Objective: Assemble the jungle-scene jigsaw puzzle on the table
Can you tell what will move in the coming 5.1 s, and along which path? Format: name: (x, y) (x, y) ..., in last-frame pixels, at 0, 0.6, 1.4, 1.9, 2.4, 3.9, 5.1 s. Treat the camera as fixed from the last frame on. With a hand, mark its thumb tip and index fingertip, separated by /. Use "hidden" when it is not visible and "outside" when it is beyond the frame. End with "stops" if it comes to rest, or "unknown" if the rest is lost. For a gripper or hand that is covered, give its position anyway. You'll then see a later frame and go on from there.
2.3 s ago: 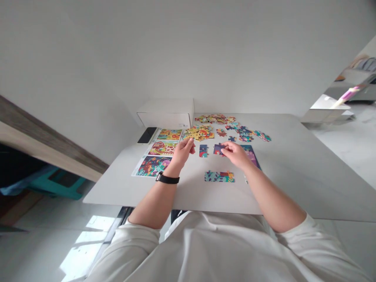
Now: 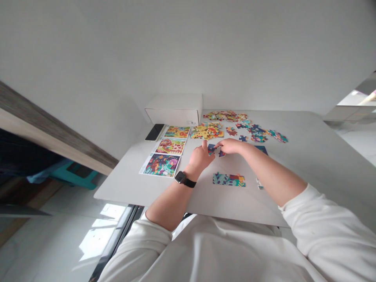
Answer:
purple edge puzzle piece: (222, 153) (222, 155) (224, 159) (224, 159) (222, 155) (223, 156) (230, 153)
left hand: (212, 155)/(207, 144) (210, 151)/(209, 150) (214, 149)/(214, 151) (210, 152)/(213, 153) (211, 147)/(210, 147) (217, 153)/(213, 148) (211, 157)/(209, 153)
right hand: (221, 151)/(213, 150) (220, 152)/(214, 149) (222, 156)/(214, 154) (223, 157)/(214, 155) (219, 150)/(218, 152) (220, 150)/(213, 149) (232, 152)/(229, 150)

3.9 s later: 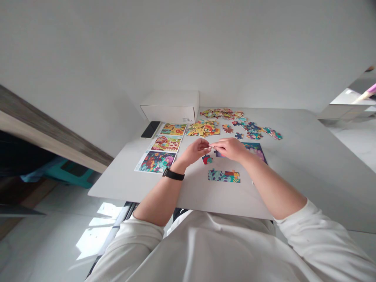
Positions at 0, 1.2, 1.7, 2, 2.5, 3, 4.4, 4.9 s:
red and teal puzzle piece: (207, 160) (207, 159) (207, 159) (209, 160) (209, 161) (207, 155) (214, 164) (214, 166)
left hand: (212, 150)/(208, 146) (206, 155)/(205, 150) (205, 161)/(203, 154) (206, 163)/(208, 158) (205, 164)/(205, 157) (202, 155)/(203, 153) (211, 160)/(211, 161) (211, 162)/(211, 162)
right hand: (216, 147)/(208, 146) (227, 149)/(224, 147) (225, 152)/(224, 149) stops

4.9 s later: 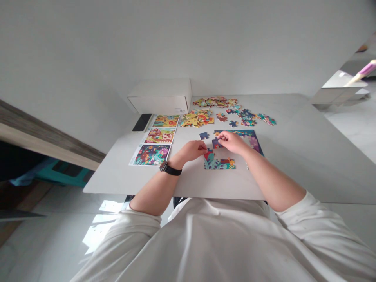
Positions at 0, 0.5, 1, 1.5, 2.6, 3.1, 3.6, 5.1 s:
red and teal puzzle piece: (209, 155) (209, 155) (209, 155) (208, 155) (200, 155) stops
purple edge puzzle piece: (217, 143) (216, 144) (225, 145) (226, 161) (216, 158) (216, 159) (217, 155) (203, 139)
leaf-patterned strip of joined pieces: (220, 164) (220, 164) (220, 164) (218, 165) (211, 164) stops
left hand: (206, 151)/(206, 152) (208, 157)/(207, 151) (201, 148)/(203, 147) (206, 155)/(204, 152) (199, 137)/(201, 135) (194, 137)/(197, 134) (196, 157)/(196, 154) (201, 142)/(204, 140)
right hand: (219, 142)/(218, 140) (218, 142)/(217, 141) (225, 144)/(225, 143) (223, 159)/(223, 158) (214, 156)/(216, 155) (215, 157)/(216, 156) (216, 152)/(216, 151) (206, 142)/(204, 140)

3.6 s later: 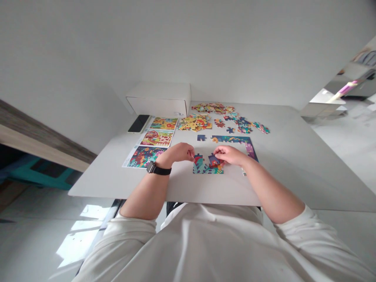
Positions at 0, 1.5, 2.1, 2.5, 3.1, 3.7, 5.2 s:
purple edge puzzle piece: (214, 160) (201, 143) stops
left hand: (193, 161)/(193, 158) (198, 146)/(201, 144) (197, 146)/(201, 141) (198, 142)/(200, 140) (202, 124)/(202, 131) (198, 132)/(195, 124) (207, 139)/(204, 143)
right hand: (213, 157)/(214, 156) (204, 147)/(201, 144) (203, 147)/(200, 146) (220, 130)/(213, 129) (245, 118)/(247, 124) (228, 122)/(225, 118) (213, 143)/(214, 141)

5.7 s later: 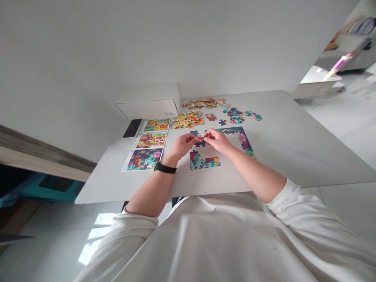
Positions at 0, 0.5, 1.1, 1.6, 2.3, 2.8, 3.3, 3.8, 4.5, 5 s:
red and purple puzzle piece: (200, 141) (195, 142) (194, 146) stops
left hand: (200, 139)/(197, 143) (193, 139)/(192, 142) (190, 144)/(190, 146) (191, 145)/(190, 145) (192, 149)/(191, 146) (193, 148)/(191, 144) (195, 147)/(196, 143) stops
right hand: (203, 139)/(204, 138) (203, 144)/(200, 139) (202, 153)/(196, 150) (200, 166)/(195, 156) stops

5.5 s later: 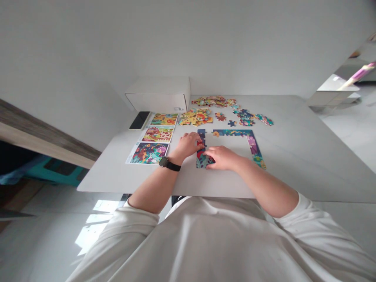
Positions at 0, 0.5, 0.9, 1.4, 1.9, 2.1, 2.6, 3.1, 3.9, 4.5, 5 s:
left hand: (202, 146)/(201, 143) (200, 150)/(201, 144) (206, 150)/(204, 136) (207, 158)/(203, 137) (208, 154)/(206, 137) (205, 139)/(206, 134) (207, 112)/(204, 125) (214, 101)/(213, 105) (221, 124)/(224, 115) (231, 120)/(232, 120) (227, 117)/(228, 114)
right hand: (206, 168)/(203, 156) (205, 169)/(200, 159) (235, 135)/(229, 132) (246, 136)/(242, 135) (245, 138)/(242, 136) (246, 132)/(242, 130) (225, 121)/(225, 116) (224, 122)/(224, 119) (236, 115)/(230, 109) (235, 120)/(234, 115) (247, 117)/(243, 116)

